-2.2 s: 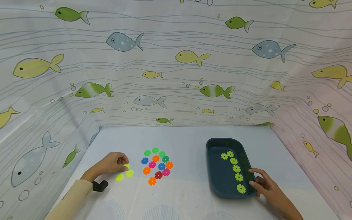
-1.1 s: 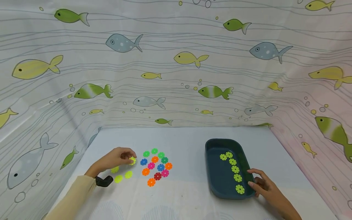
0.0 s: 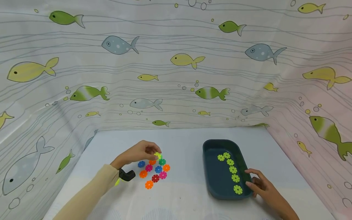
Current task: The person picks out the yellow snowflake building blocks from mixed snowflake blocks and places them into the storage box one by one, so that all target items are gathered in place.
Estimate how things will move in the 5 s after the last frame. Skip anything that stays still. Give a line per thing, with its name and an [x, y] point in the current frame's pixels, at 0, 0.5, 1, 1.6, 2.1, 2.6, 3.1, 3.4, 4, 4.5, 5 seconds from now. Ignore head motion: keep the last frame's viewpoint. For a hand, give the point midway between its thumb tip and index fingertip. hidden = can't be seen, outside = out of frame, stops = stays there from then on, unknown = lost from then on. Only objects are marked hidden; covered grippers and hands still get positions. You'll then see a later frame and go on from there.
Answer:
yellow snowflake block: [158, 155] [171, 156] [181, 157] [194, 156] [206, 158] [217, 162] [226, 163] [229, 164] [224, 163] stops
left hand: [155, 157] [168, 157] [179, 158] [192, 158] [204, 160] [216, 163] [225, 164] [228, 165] [223, 164] [222, 165] [220, 163]

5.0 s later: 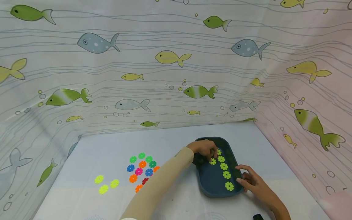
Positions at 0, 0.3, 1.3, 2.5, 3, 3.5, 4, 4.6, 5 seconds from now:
left hand: [211, 161] [211, 161] [214, 158] [187, 161] [169, 163] [149, 166] [126, 173] [107, 178] [98, 177]

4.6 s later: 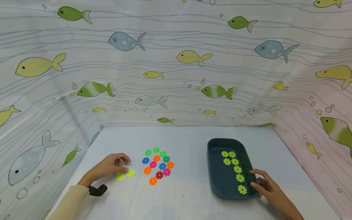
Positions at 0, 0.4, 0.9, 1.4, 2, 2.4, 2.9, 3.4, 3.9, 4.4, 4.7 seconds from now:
yellow snowflake block: [117, 168] [117, 168] [116, 166] [118, 166] [121, 163] [125, 161] [132, 158] [139, 156] [149, 153] [161, 152] [170, 152]
left hand: [124, 168] [117, 166] [115, 169] [116, 166] [117, 163] [123, 161] [129, 159] [137, 157] [147, 155] [158, 153] [167, 154]

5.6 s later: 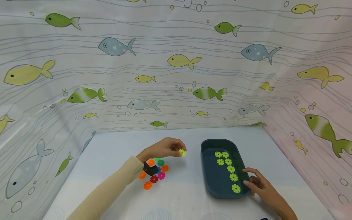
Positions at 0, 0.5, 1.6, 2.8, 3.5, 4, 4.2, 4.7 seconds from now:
yellow snowflake block: [183, 152] [193, 154] [217, 159] [229, 168] [224, 169] stops
left hand: [181, 154] [192, 155] [216, 160] [228, 170] [223, 169] stops

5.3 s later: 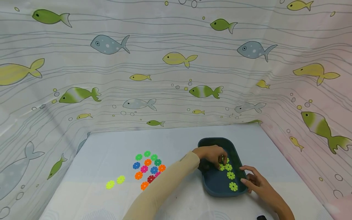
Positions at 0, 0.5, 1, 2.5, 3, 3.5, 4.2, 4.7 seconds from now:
left hand: [220, 168] [218, 160] [207, 156] [144, 164] [123, 169] [112, 179] [107, 186] [106, 182]

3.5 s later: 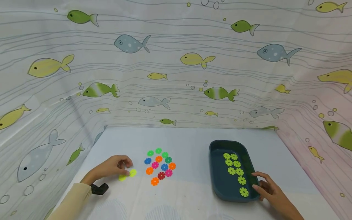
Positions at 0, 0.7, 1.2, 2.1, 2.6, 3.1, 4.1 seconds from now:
yellow snowflake block: [123, 177] [122, 176] [120, 171] [132, 161] [143, 156] [153, 155] [175, 152]
left hand: [126, 171] [121, 178] [120, 174] [130, 162] [141, 158] [151, 157] [173, 154]

